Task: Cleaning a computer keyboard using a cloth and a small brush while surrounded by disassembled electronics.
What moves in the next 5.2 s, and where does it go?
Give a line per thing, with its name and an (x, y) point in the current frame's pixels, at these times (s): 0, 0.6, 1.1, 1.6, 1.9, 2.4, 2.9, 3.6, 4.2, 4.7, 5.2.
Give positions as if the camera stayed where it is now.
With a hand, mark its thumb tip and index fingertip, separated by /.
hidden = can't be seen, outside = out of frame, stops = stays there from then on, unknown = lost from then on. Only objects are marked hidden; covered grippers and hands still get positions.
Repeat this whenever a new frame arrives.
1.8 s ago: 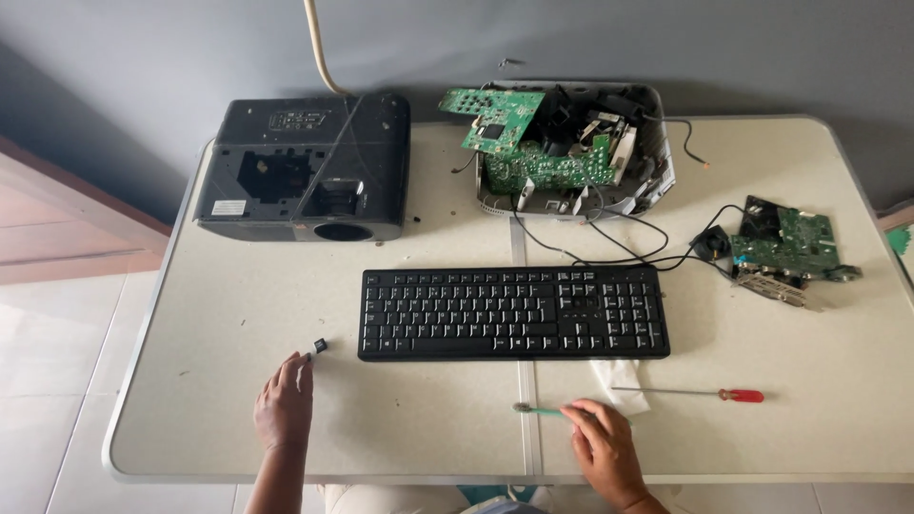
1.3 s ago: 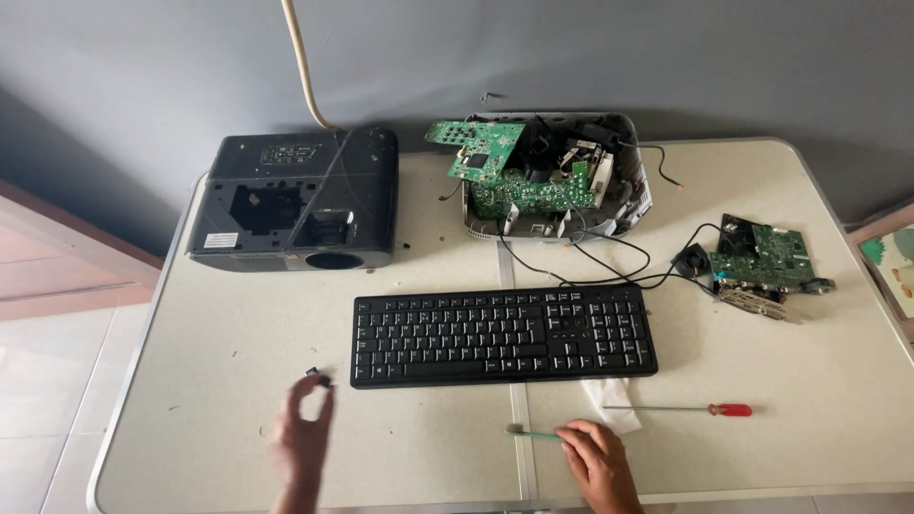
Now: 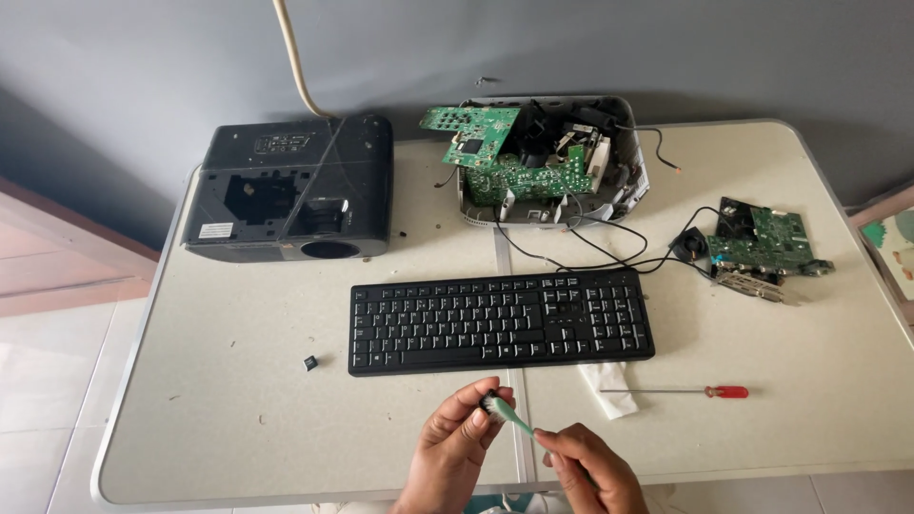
black keycap: (488, 400) (481, 384) (487, 379) (493, 377) (490, 378) (497, 379) (505, 372) (476, 389) (524, 408) (579, 338) (563, 306)
green toothbrush: (530, 430) (526, 421) (524, 413) (526, 413) (531, 417) (546, 417) (551, 411) (557, 410) (554, 420) stops
left hand: (484, 416)/(494, 383) (476, 399)/(484, 367) (488, 395)/(492, 364) (496, 396)/(499, 363) (493, 395)/(496, 363) (495, 397)/(499, 362) (501, 393)/(500, 358) (472, 397)/(474, 343) (520, 412)/(527, 364) (518, 406)/(521, 372) (488, 423)/(493, 405)
right hand: (556, 461)/(537, 441) (546, 461)/(532, 433) (546, 452)/(529, 423) (543, 454)/(529, 423) (554, 450)/(534, 425) (569, 448)/(547, 423) (571, 442)/(550, 417) (568, 428)/(560, 395) (532, 420)/(526, 401) (584, 342)/(583, 332) (569, 310)/(564, 303)

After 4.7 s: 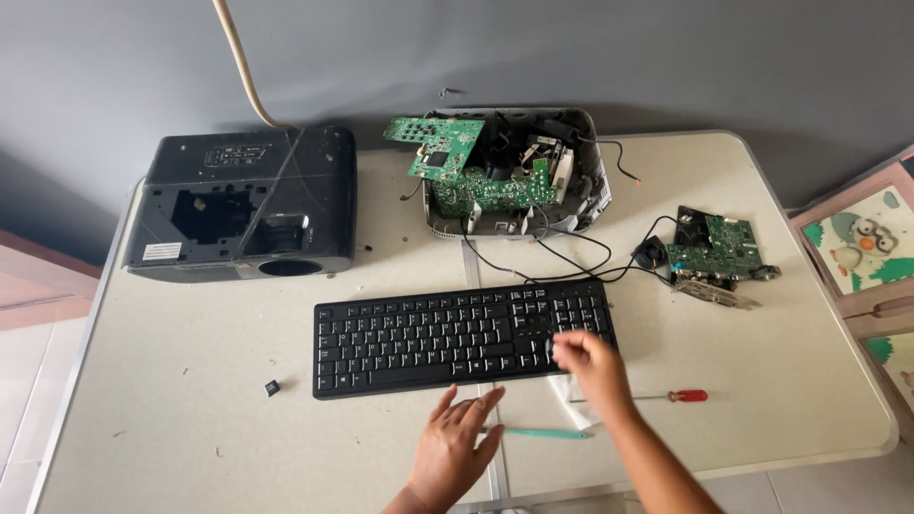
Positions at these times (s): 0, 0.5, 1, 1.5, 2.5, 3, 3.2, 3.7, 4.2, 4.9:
black keycap: (553, 347) (536, 314) (534, 316) (533, 312) (533, 311) (532, 311) (531, 311) hidden hidden hidden
green toothbrush: (537, 431) (537, 431) (537, 431) (537, 431) (537, 431) (537, 431) (537, 431) (537, 431) (537, 431) (511, 426)
left hand: (494, 423)/(497, 388) (465, 440)/(470, 421) (448, 428)/(445, 398) (452, 431)/(451, 397) (448, 430)/(451, 401) (448, 428)/(451, 400) (448, 428)/(451, 400) (449, 430)/(454, 404) (319, 386)/(292, 362) (297, 393)/(285, 371)
right hand: (557, 351)/(556, 341) (541, 319)/(537, 312) (539, 323)/(536, 315) (537, 318)/(535, 312) (539, 314)/(536, 311) (538, 315)/(539, 310) (536, 314)/(539, 312) (541, 317)/(540, 318) (529, 380)/(529, 383) (509, 431)/(512, 426)

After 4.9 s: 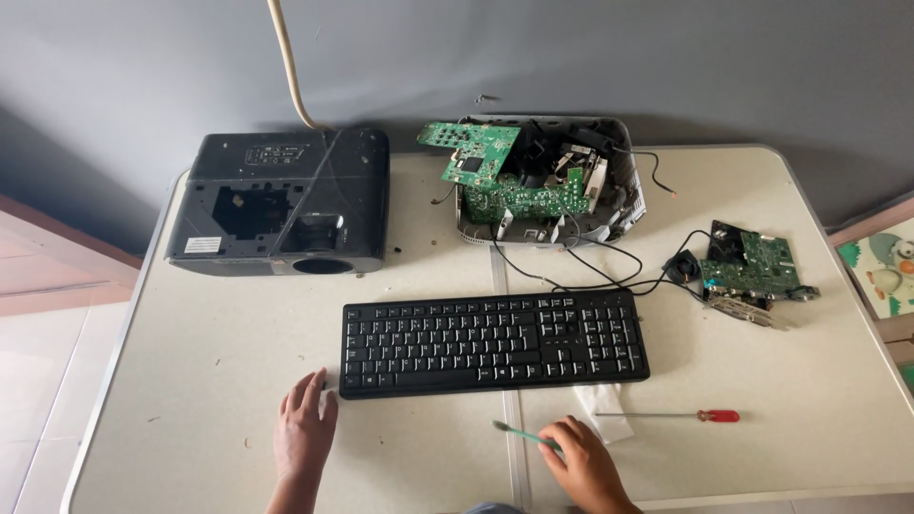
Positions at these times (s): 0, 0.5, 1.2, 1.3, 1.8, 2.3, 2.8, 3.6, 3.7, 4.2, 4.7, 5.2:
black keycap: hidden hidden (486, 419) (485, 408) (496, 417) (481, 400) (484, 405) (490, 405) (490, 403) (486, 398) (479, 391) (508, 408)
green toothbrush: (543, 441) (538, 413) (553, 419) (543, 439) (521, 434) (535, 425) (542, 419) (528, 436) (534, 426) (533, 439) (537, 423) (537, 442)
left hand: (331, 395)/(321, 372) (411, 398)/(382, 359) (491, 441)/(462, 395) (489, 435)/(461, 380) (484, 426)/(494, 404) (469, 409)/(479, 389) (472, 415)/(482, 395) (479, 411)/(488, 389) (481, 415)/(490, 392) (484, 413)/(487, 388) (470, 401)/(474, 376) (509, 416)/(512, 378)
right hand: (542, 447)/(545, 442) (540, 427)/(535, 422) (566, 444)/(553, 424) (556, 459)/(542, 441) (534, 452)/(520, 440) (545, 445)/(535, 429) (553, 441)/(542, 427) (541, 455)/(530, 445) (546, 446)/(534, 434) (543, 457)/(531, 442) (545, 442)/(535, 425) (540, 437)/(533, 424)

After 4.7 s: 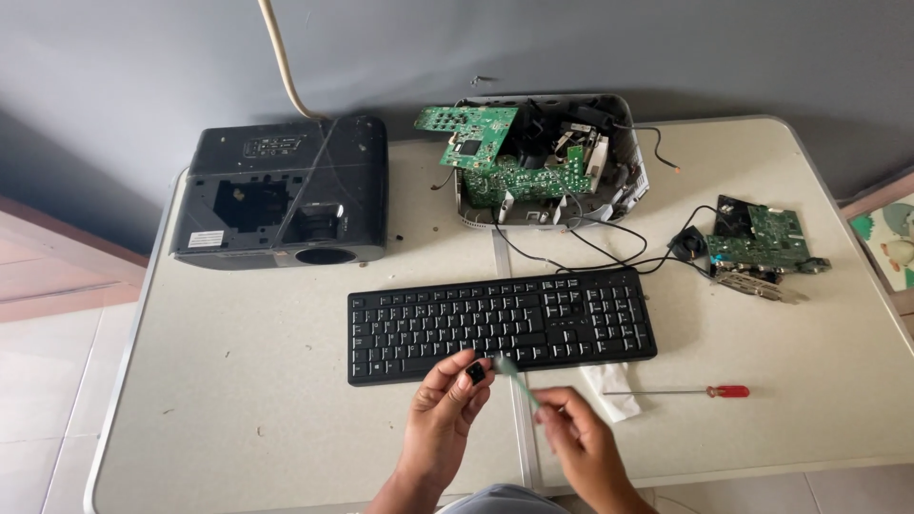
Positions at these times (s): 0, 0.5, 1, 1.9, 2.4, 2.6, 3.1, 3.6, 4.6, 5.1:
black keycap: (476, 371) (504, 386) (518, 389) (577, 300) (578, 299) (576, 299) (579, 298) hidden hidden hidden
green toothbrush: (534, 401) (536, 420) (548, 415) stops
left hand: (466, 379)/(470, 356) (504, 392)/(506, 354) (520, 398)/(517, 361) (510, 390)/(509, 344) stops
right hand: (542, 419)/(533, 403) (538, 416)/(531, 403) (525, 399)/(523, 396) (583, 300)/(580, 300) (583, 300)/(581, 298) (583, 299)/(579, 298) (586, 301)/(583, 300) (585, 305)/(582, 295) (581, 311)/(578, 297) (582, 340)/(580, 303)

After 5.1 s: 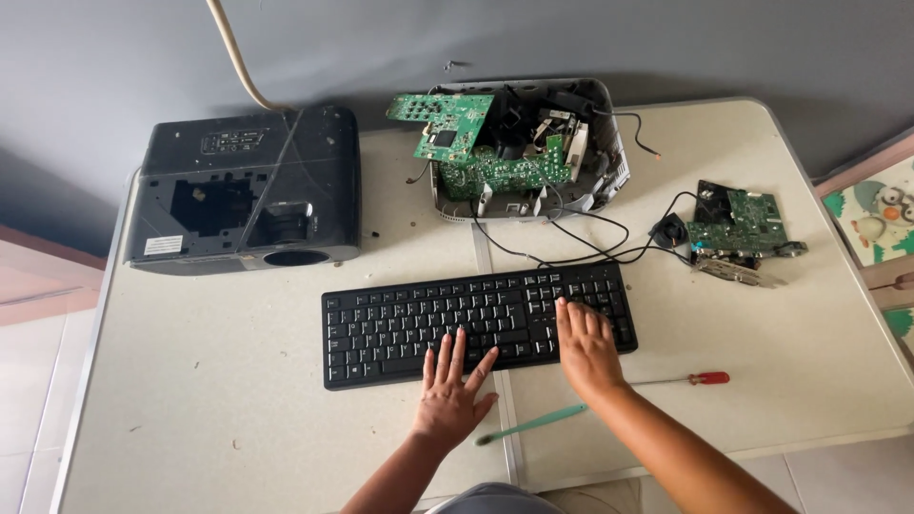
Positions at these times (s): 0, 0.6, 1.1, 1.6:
red-handled screwdriver: (671, 380) (671, 380) (672, 376) (729, 379)
right hand: (566, 334)/(562, 298) (568, 326)/(560, 301) (667, 395)/(650, 377) (677, 383)/(669, 357)

